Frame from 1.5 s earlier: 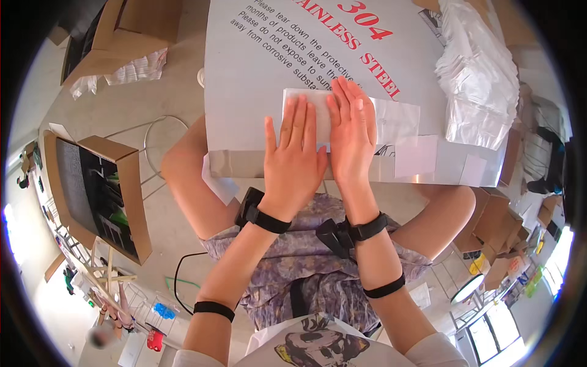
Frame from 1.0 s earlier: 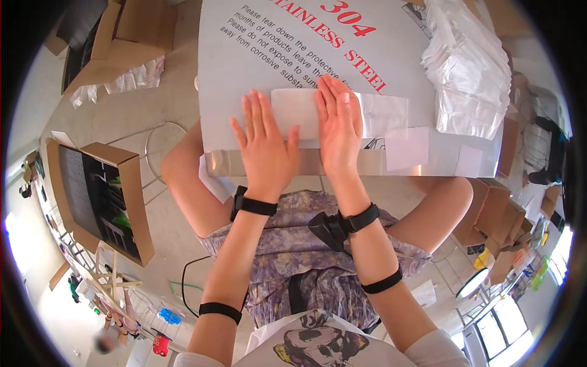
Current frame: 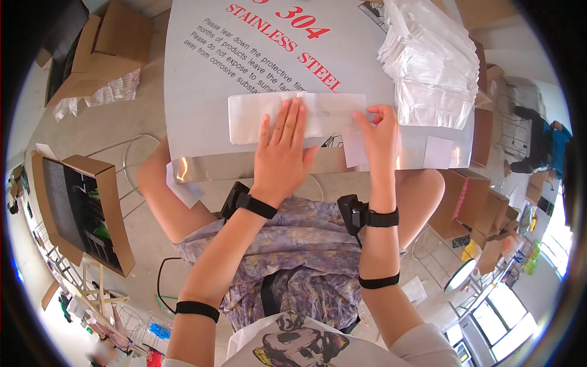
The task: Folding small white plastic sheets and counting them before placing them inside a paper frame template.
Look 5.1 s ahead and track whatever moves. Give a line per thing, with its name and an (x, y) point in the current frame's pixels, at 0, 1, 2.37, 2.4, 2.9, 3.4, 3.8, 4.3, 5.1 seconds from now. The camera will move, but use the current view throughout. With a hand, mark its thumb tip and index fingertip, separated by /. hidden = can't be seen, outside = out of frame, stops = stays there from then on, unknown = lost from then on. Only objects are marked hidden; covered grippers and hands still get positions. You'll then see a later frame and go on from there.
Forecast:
stack of folded white plastic sheets: (289, 117) (294, 117) (272, 116) (272, 116) (273, 118) (270, 119) (267, 117) stops
left hand: (313, 147)/(303, 108) (317, 147)/(303, 106) (248, 114)/(249, 123) (247, 115)/(248, 124) (250, 115)/(250, 123) (246, 120)/(241, 128) (251, 119)/(244, 124) (245, 125)/(220, 99) (221, 127)/(201, 105)
right hand: (359, 116)/(372, 110) (362, 114)/(368, 114) (313, 146)/(328, 131) (309, 144)/(325, 129) (303, 135)/(314, 124) (346, 101)/(337, 75) (336, 102)/(327, 74) (325, 101)/(319, 74) (347, 90)/(354, 77)

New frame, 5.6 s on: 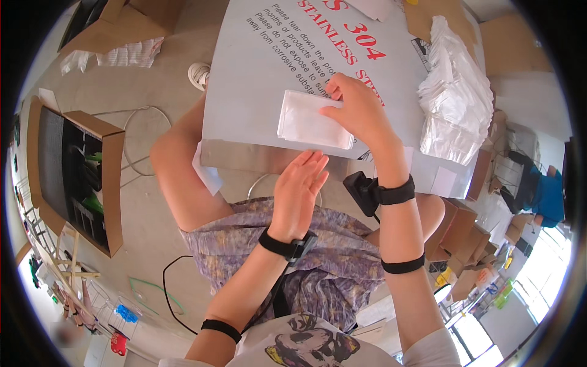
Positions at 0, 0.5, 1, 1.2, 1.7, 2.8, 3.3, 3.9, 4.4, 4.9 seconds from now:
stack of folded white plastic sheets: (316, 120) (317, 120) (316, 121) (316, 121) (352, 148) (302, 279) (318, 276) (299, 289) (296, 287) (290, 287)
left hand: (307, 162)/(311, 152) (315, 155)/(321, 146) (313, 153)/(321, 145) (314, 153)/(322, 145) (298, 153)/(347, 162) (290, 294)/(290, 279) (293, 287)/(303, 270) (287, 301)/(299, 285) (290, 304)/(288, 293) (280, 300)/(276, 294)
right hand: (328, 108)/(335, 93) (330, 112)/(337, 95) (329, 116)/(336, 104) (328, 118)/(333, 108) (354, 140)/(360, 124) (313, 291)/(315, 284) (324, 297)/(325, 284) (314, 309)/(321, 292) (325, 306)/(348, 270) (367, 290)/(385, 263)

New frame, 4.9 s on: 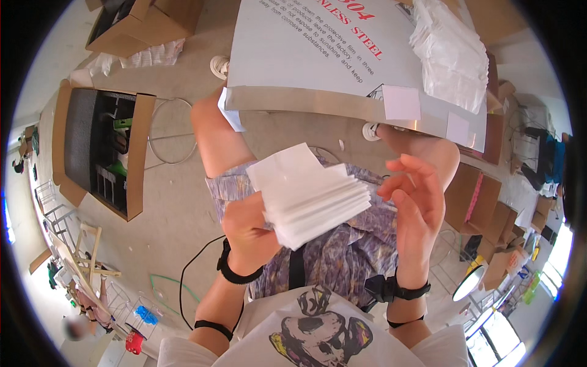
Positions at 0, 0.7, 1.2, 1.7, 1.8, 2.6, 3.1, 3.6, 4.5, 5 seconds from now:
stack of folded white plastic sheets: (307, 195) (314, 194) (315, 191) (308, 178) (305, 178) (309, 188) (313, 198) stops
left hand: (297, 216)/(292, 203) (305, 219)/(299, 200) (308, 214)/(302, 195) (302, 201)/(295, 179) (303, 199)/(296, 180) (296, 210)/(295, 189) (303, 211)/(294, 194) (304, 213)/(295, 194) (303, 212)/(296, 192) (306, 217)/(301, 194)
right hand: (394, 194)/(405, 157) (361, 211)/(358, 201) (359, 208)/(358, 203) (356, 222)/(351, 215) (356, 219)/(354, 208) (332, 234)/(327, 221) (359, 224)/(362, 216) (360, 220)/(366, 215) (354, 235)/(364, 225) (351, 231)/(349, 218)

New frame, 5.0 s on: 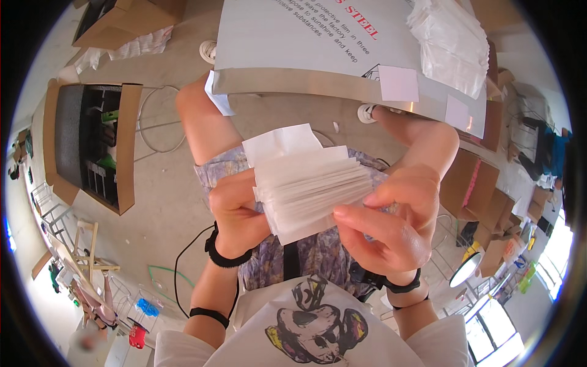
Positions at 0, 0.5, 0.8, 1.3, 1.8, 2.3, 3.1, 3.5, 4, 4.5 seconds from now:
right hand: (345, 219)/(342, 207) (343, 213)/(345, 212) (328, 241)/(339, 238) (339, 218)/(346, 209) (340, 234)/(342, 232) (347, 216)/(348, 209) (352, 214)/(345, 217) (337, 221)/(347, 213) (343, 213)/(349, 205) (336, 227)/(344, 221)

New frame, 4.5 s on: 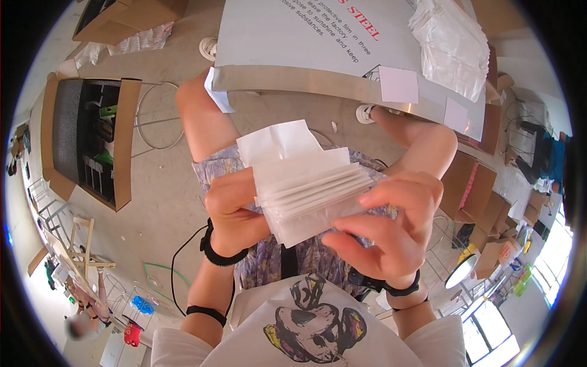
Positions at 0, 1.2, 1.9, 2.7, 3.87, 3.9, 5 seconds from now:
left hand: (290, 203)/(287, 181) (286, 206)/(286, 184) (286, 206)/(290, 185) (285, 209)/(286, 189) (291, 213)/(297, 195) (292, 213)/(298, 196) (295, 210)/(318, 190)
right hand: (337, 226)/(345, 220) (337, 218)/(353, 214) (336, 236)/(345, 218) (337, 239)/(348, 219) (324, 261)/(351, 225) (324, 263)/(350, 227) (370, 308)/(361, 217)

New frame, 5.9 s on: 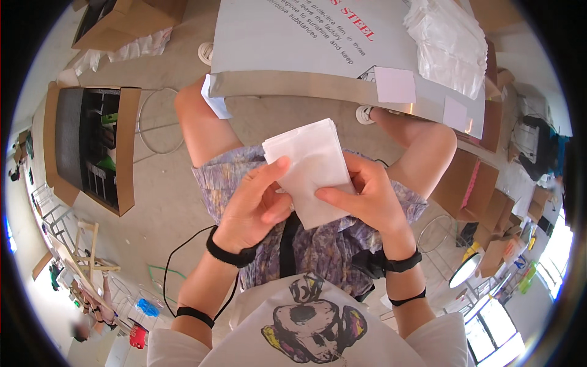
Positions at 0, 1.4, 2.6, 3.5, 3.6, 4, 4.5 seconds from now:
stack of folded white plastic sheets: (310, 172) (303, 211) (295, 181) (292, 195) (291, 197) (293, 203) (294, 205)
left hand: (284, 161)/(297, 167) (304, 200)/(314, 186) (294, 201)/(297, 181) (277, 210)/(270, 202) (279, 212)/(272, 202) (282, 214)/(275, 199) (295, 224)/(286, 203)
right hand: (319, 194)/(316, 167) (327, 220)/(315, 229) (316, 201)/(319, 177) (344, 224)/(358, 210) (343, 222)/(353, 213) (343, 223)/(349, 217) (343, 226)/(349, 221)

